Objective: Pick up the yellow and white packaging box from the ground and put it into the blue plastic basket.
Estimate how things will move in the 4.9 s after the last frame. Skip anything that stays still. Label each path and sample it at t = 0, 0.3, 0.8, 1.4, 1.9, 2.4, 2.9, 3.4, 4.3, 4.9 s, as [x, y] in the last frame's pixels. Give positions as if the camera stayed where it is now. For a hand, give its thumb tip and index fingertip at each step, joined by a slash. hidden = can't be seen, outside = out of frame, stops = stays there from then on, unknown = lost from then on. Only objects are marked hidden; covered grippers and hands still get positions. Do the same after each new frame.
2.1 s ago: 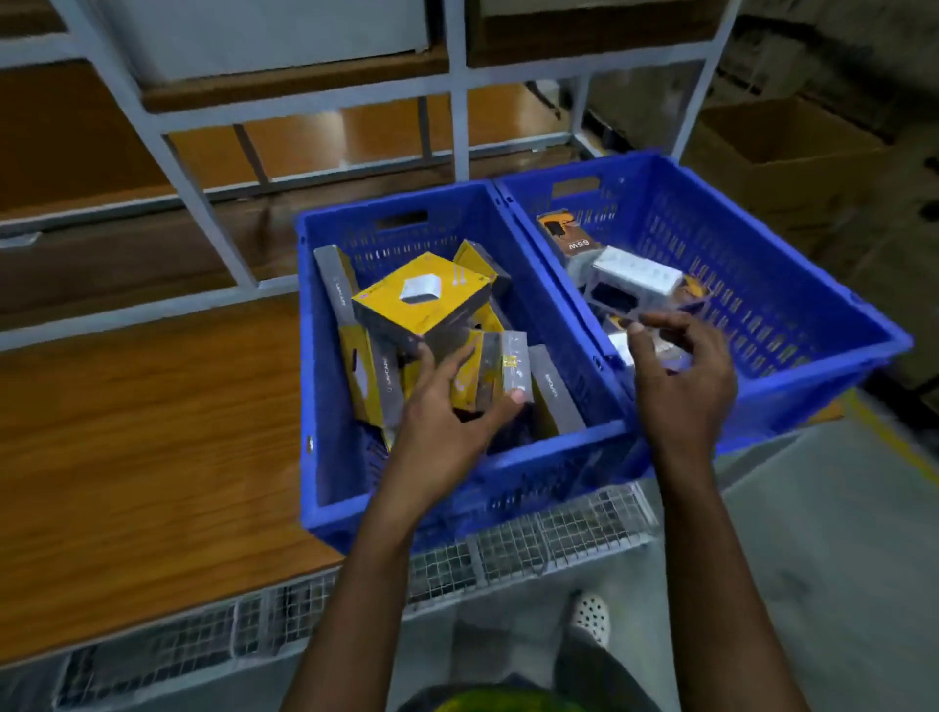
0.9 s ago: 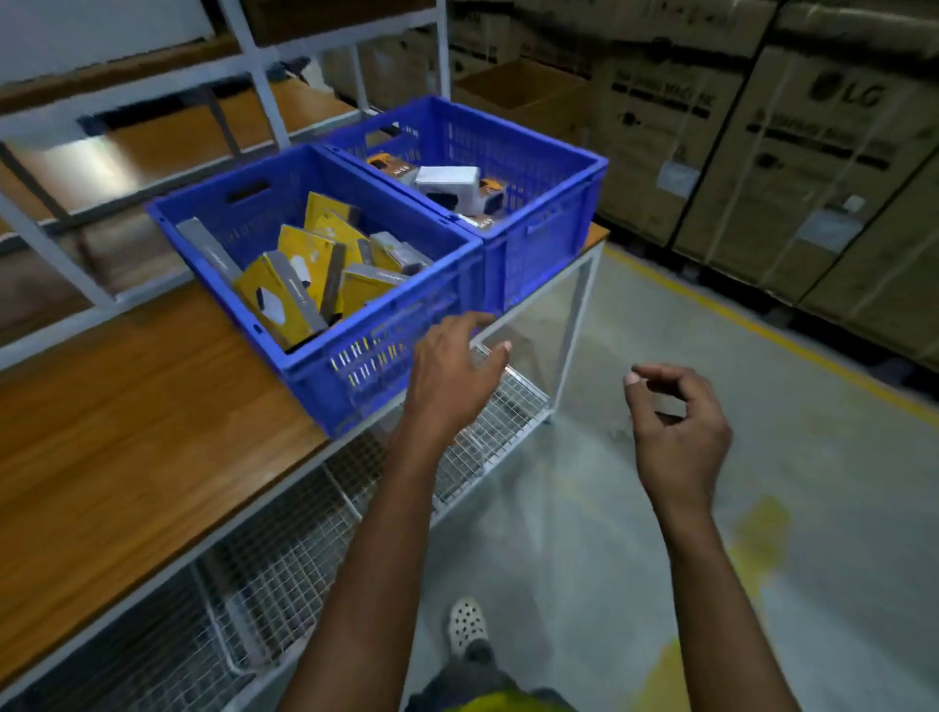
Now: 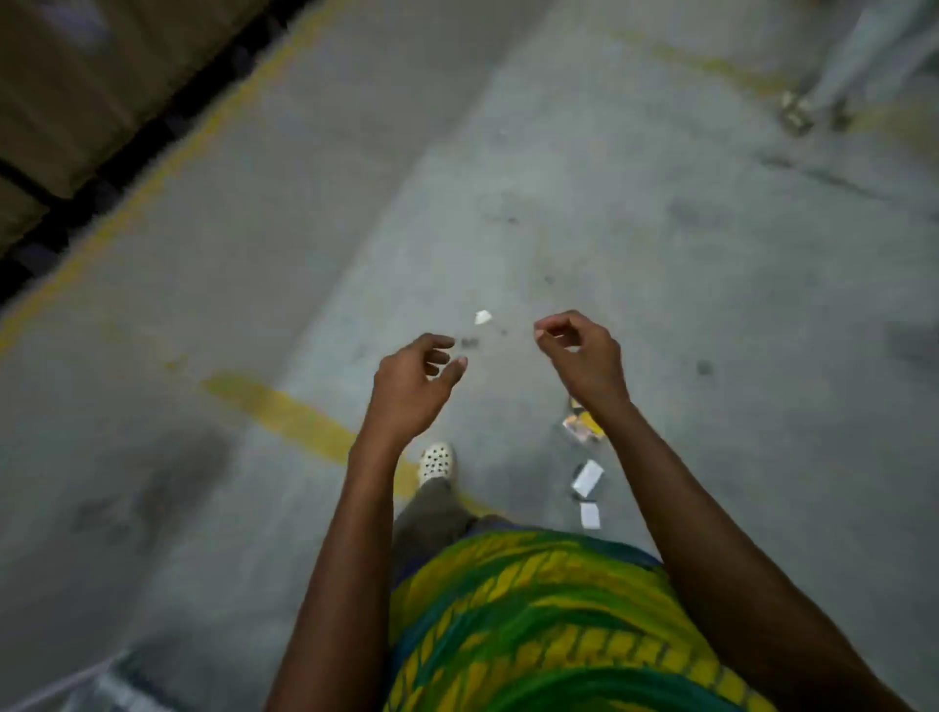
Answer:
yellow and grey Lapcare box: [590, 423] [590, 423] [590, 423] [590, 423] [592, 385] [658, 354] [768, 424] outside hidden hidden
yellow and grey Lapcare box: hidden [602, 419] [602, 419] [602, 419] [606, 412] [682, 417] [714, 564] outside hidden hidden
left hand: [463, 360]/[456, 348] [557, 322]/[556, 319] [626, 357]/[627, 361] [603, 398]/[592, 392] [591, 405]/[587, 376] [668, 360]/[649, 345] [821, 395]/[791, 434] outside unknown
right hand: [538, 337]/[537, 333] [683, 357]/[683, 353] [717, 438]/[720, 432] [607, 412]/[618, 424] [582, 412]/[610, 428] [679, 419]/[664, 429] [665, 579]/[678, 527] outside unknown

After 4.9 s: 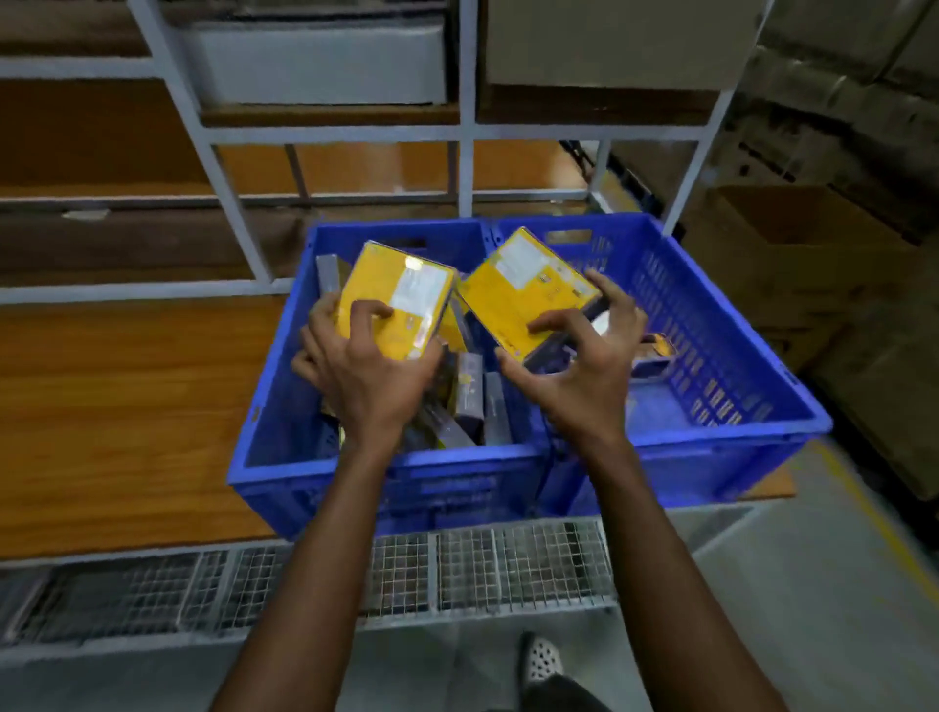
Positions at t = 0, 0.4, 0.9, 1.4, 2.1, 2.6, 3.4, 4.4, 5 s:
yellow and grey Lapcare box: [396, 298] [356, 289] [338, 377] [360, 397] stops
yellow and grey Lapcare box: [528, 291] [456, 279] [466, 312] [450, 307] [449, 329] stops
left hand: [437, 340]/[387, 316] [403, 313]/[352, 307] [382, 398]/[356, 406] [423, 357]/[406, 355] [179, 471]/[176, 443] unknown
right hand: [504, 348]/[536, 331] [436, 318]/[463, 297] [445, 367]/[462, 332] [429, 348]/[449, 304] [298, 356]/[254, 367] outside unknown

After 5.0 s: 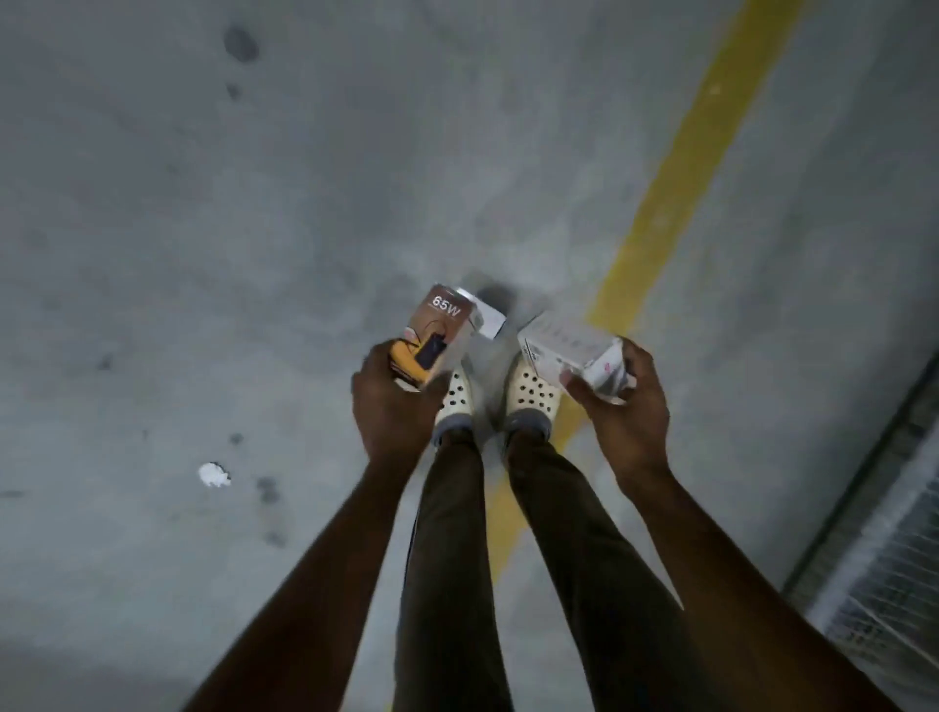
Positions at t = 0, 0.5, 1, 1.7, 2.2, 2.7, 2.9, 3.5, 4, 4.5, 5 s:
brown and white 65W charger box: [434, 336] outside outside hidden outside outside stops
brown and white 65W charger box: [574, 352] outside outside outside outside outside stops

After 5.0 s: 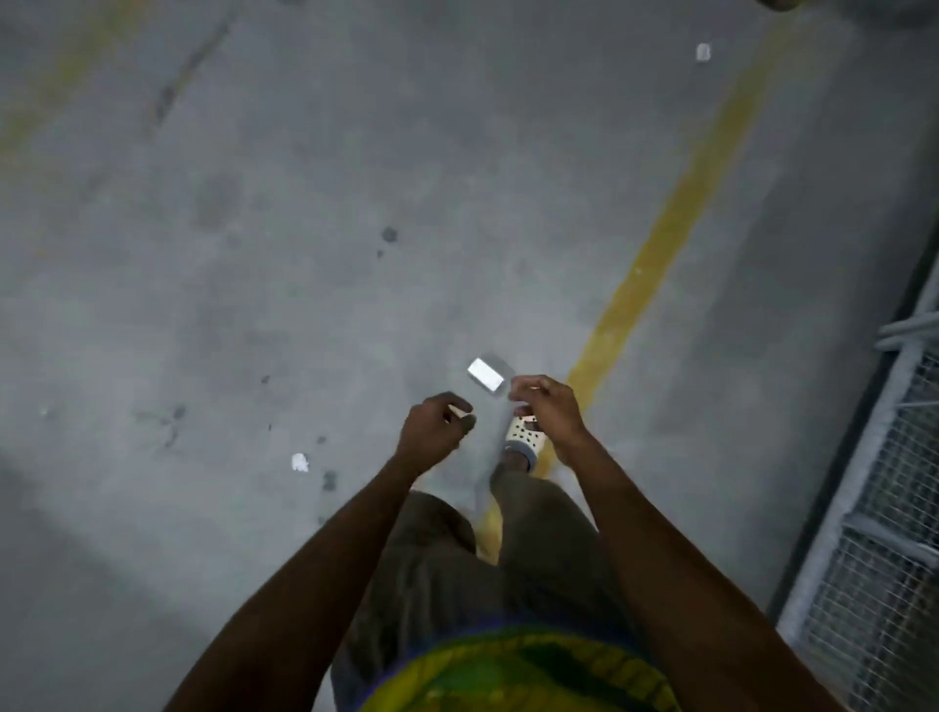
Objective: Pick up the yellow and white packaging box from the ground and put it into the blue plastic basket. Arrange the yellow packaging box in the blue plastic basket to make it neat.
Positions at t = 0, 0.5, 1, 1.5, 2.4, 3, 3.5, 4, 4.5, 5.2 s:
white Halley power bank box: [486, 374] [486, 374] [488, 375] [512, 311] outside outside hidden hidden outside outside
left hand: [475, 418]/[470, 416] [471, 371]/[468, 371] [480, 381]/[473, 371] [481, 299]/[489, 292] outside outside unknown
right hand: [515, 394]/[510, 388] [498, 349]/[501, 353] [488, 394]/[502, 377] [501, 337]/[535, 319] outside outside unknown

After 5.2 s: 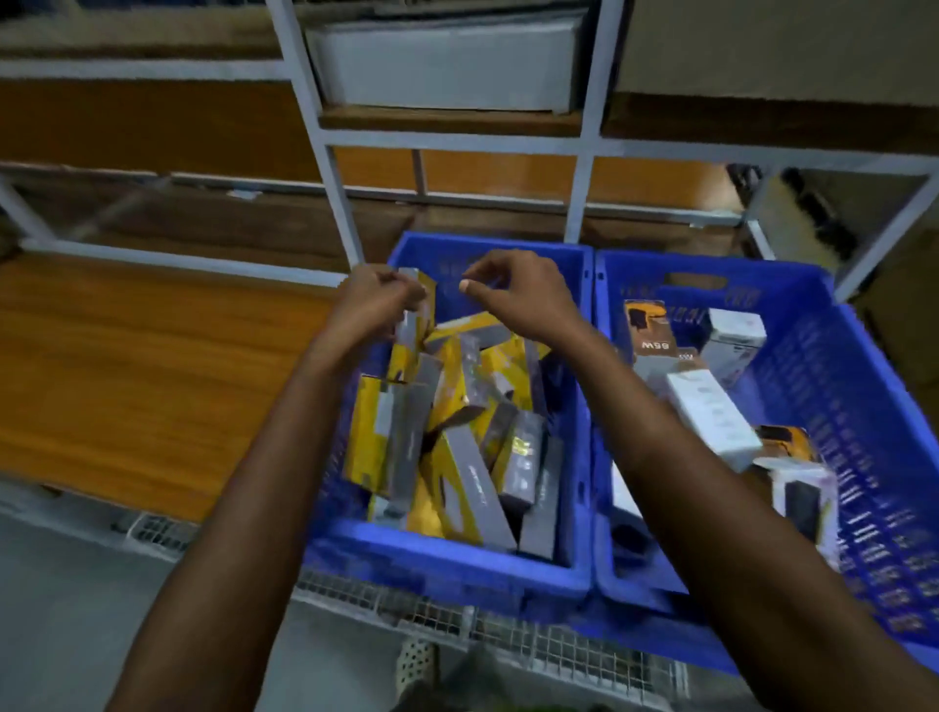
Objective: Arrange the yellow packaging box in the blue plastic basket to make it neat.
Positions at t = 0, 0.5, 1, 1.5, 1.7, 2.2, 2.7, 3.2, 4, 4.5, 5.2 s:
yellow and grey Lapcare box: [412, 308] [398, 302] [415, 273] [399, 253] [393, 235] [390, 233] [399, 243] [321, 219] stops
yellow and grey Lapcare box: [467, 330] [463, 324] [459, 318] [454, 311] [444, 301] [446, 298] [439, 291] [447, 299] [388, 254] [392, 262] [294, 231]
left hand: [428, 290]/[424, 297] [405, 257]/[408, 268] [445, 308]/[426, 289] [441, 293]/[425, 278] [443, 270]/[435, 257] [444, 259]/[449, 255] [442, 266]/[448, 261] [475, 303]/[493, 295] [445, 239]/[450, 234] [443, 297]/[447, 291] [436, 333]/[438, 336]
right hand: [462, 281]/[467, 282] [406, 310]/[418, 265] [440, 266]/[457, 302] [458, 311]/[490, 291] [465, 311]/[489, 296] [483, 321]/[505, 295] [487, 314]/[506, 294] [492, 311]/[510, 295] [473, 295]/[472, 270] [478, 303]/[478, 291] [416, 376]/[429, 337]

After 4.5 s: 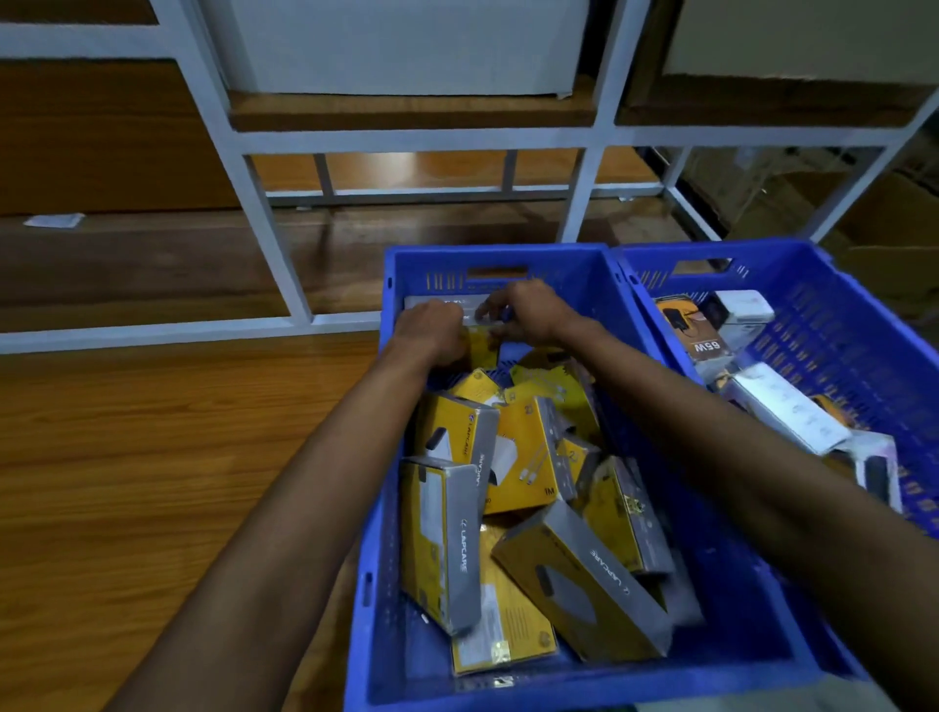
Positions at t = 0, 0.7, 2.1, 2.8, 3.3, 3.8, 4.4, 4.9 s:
yellow and grey Lapcare box: [469, 332] [435, 357] stops
yellow and grey Lapcare box: [477, 388] [477, 385] [531, 490] [513, 577] stops
yellow and grey Lapcare box: [456, 436] [456, 436] [456, 436] [456, 436] [458, 431] [468, 339] [527, 295] [512, 260]
left hand: [456, 335]/[452, 326] [456, 380]/[453, 381] [453, 423]/[453, 410] [539, 321]/[532, 319] [481, 395]/[458, 384] [472, 310]/[458, 262] [488, 273]/[495, 279] [499, 305]/[483, 277]
right hand: [494, 333]/[486, 317] [496, 460]/[474, 397] [537, 420]/[531, 415] [539, 363]/[543, 342] [545, 406]/[538, 375] [523, 324]/[515, 308] [577, 304]/[562, 267] [540, 301]/[546, 278]

